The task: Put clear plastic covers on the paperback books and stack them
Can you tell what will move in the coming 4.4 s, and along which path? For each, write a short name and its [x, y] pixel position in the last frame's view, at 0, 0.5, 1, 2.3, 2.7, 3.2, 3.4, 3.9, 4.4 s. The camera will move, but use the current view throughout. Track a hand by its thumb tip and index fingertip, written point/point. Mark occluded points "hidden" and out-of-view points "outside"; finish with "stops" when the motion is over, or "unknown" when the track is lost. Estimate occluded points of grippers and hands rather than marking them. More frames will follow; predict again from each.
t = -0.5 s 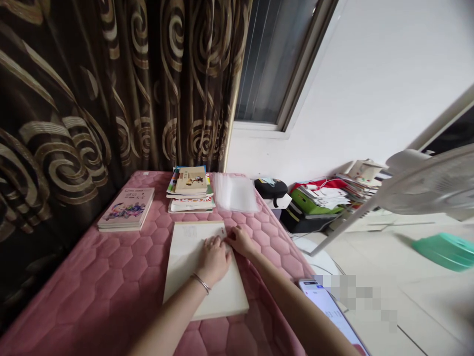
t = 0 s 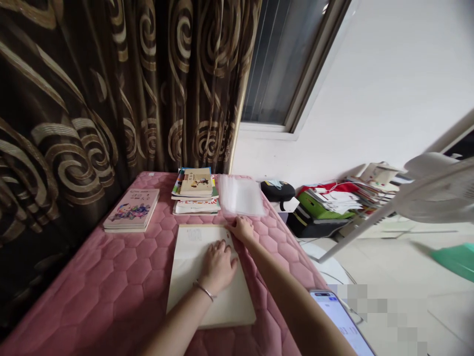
left hand: [235, 258]/[232, 250] [235, 257]/[232, 253] [234, 257]/[231, 250] [198, 238]/[196, 226] [198, 236]/[194, 225] [192, 233]/[186, 220] [208, 238]/[209, 225] [196, 239]/[197, 226] [188, 238]/[181, 226]
right hand: [228, 226]/[234, 226] [228, 228]/[235, 226] [229, 240]/[236, 235] [210, 235]/[206, 226] [210, 233]/[212, 224] [217, 233]/[222, 224] [217, 234]/[222, 224] [198, 235]/[197, 226] [220, 231]/[223, 224]

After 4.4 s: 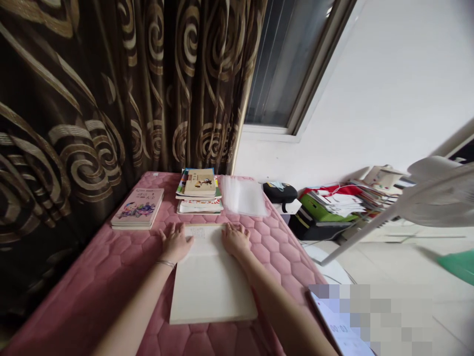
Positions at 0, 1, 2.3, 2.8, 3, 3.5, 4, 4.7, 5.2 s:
beige paperback book with clear plastic cover: [210, 270] [212, 268] [217, 257] [214, 257] [208, 258] [196, 257] stops
left hand: [192, 236]/[185, 225] [235, 317]/[237, 294] [230, 262]/[230, 245] [245, 257]/[238, 239] [230, 248]/[231, 234] [182, 252]/[187, 260] [175, 269]/[175, 281] [175, 269]/[171, 285] [174, 272]/[174, 278]
right hand: [223, 230]/[225, 223] [214, 233]/[213, 223] [250, 255]/[246, 251] [231, 254]/[225, 242] [223, 246]/[218, 233] [185, 263]/[190, 241] [180, 267]/[182, 248] [183, 244]/[188, 229] [188, 278]/[193, 253]

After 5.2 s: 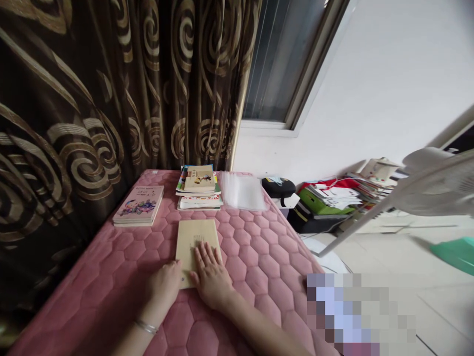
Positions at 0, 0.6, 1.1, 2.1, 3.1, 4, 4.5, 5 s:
beige paperback book with clear plastic cover: [199, 252] [198, 252] [205, 246] [204, 247] [204, 247] [204, 246] [204, 247] [203, 240]
left hand: [177, 265]/[177, 272] [177, 259]/[179, 260] [183, 257]/[187, 255] [203, 229]/[200, 218] [213, 249]/[211, 230] [195, 259]/[194, 241] [187, 264]/[181, 256] [194, 245]/[189, 244]
right hand: [191, 270]/[195, 247] [214, 255]/[211, 244] [220, 250]/[217, 239] [220, 247]/[217, 237] [207, 224]/[208, 214] [215, 253]/[213, 237] [215, 255]/[210, 243] [201, 231]/[199, 232]

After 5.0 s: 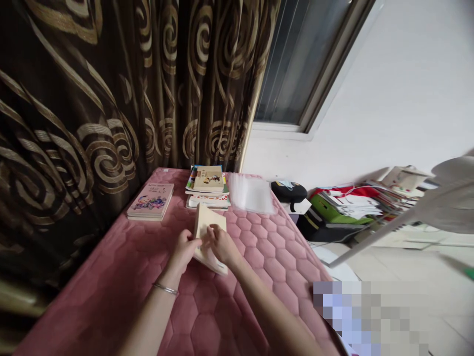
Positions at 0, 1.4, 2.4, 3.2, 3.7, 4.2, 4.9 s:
beige paperback book with clear plastic cover: [210, 237] [217, 246] stops
left hand: [201, 241]/[197, 240] [204, 239]/[208, 226] [208, 221]/[206, 210] [206, 257]/[208, 240] [205, 258]/[210, 241] [218, 285]/[225, 259] [220, 286]/[224, 260]
right hand: [209, 229]/[207, 230] [231, 234]/[231, 237] [213, 224]/[216, 214] [215, 229]/[219, 217] [227, 256]/[227, 239] [219, 228]/[219, 216] [193, 225]/[192, 213]

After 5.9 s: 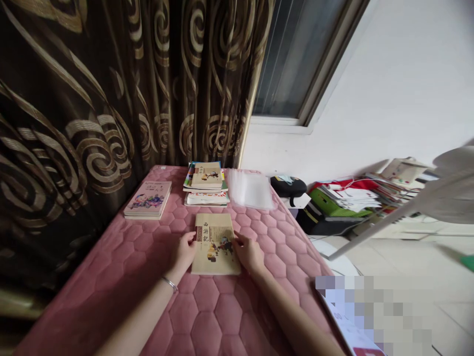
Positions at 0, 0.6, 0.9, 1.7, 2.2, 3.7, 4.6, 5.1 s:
beige paperback book with clear plastic cover: [216, 243] [216, 240] [214, 228] stops
left hand: [194, 242]/[197, 233] [195, 240]/[198, 231] [196, 229]/[198, 222] [197, 244]/[200, 235] [197, 246]/[203, 240] [190, 252]/[197, 245] [206, 253]/[210, 251] [190, 252]/[195, 249]
right hand: [234, 239]/[231, 229] [232, 235]/[229, 231] [229, 225]/[226, 223] [236, 243]/[231, 239] [229, 248]/[232, 241] [235, 254]/[230, 246] [223, 255]/[221, 245] [235, 254]/[230, 247]

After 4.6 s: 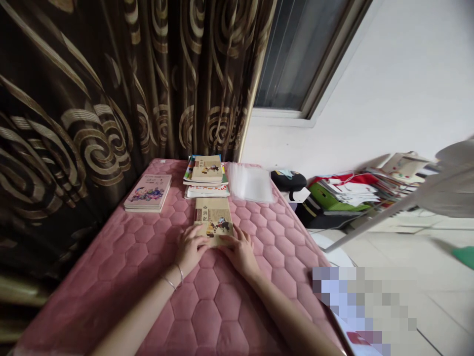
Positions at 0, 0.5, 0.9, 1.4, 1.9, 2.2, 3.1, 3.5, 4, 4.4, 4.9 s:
beige paperback book with clear plastic cover: [214, 222] [214, 222] [213, 223] [210, 231] [214, 218] stops
left hand: [205, 245]/[209, 242] [190, 244]/[195, 240] [197, 247]/[196, 240] [182, 241]/[187, 234] [187, 208]/[189, 206] [191, 223]/[189, 216] [211, 232]/[213, 233] [204, 231]/[204, 233] [188, 231]/[191, 231] [189, 229]/[191, 229] [203, 231]/[200, 221]
right hand: [222, 246]/[221, 237] [234, 245]/[230, 239] unknown

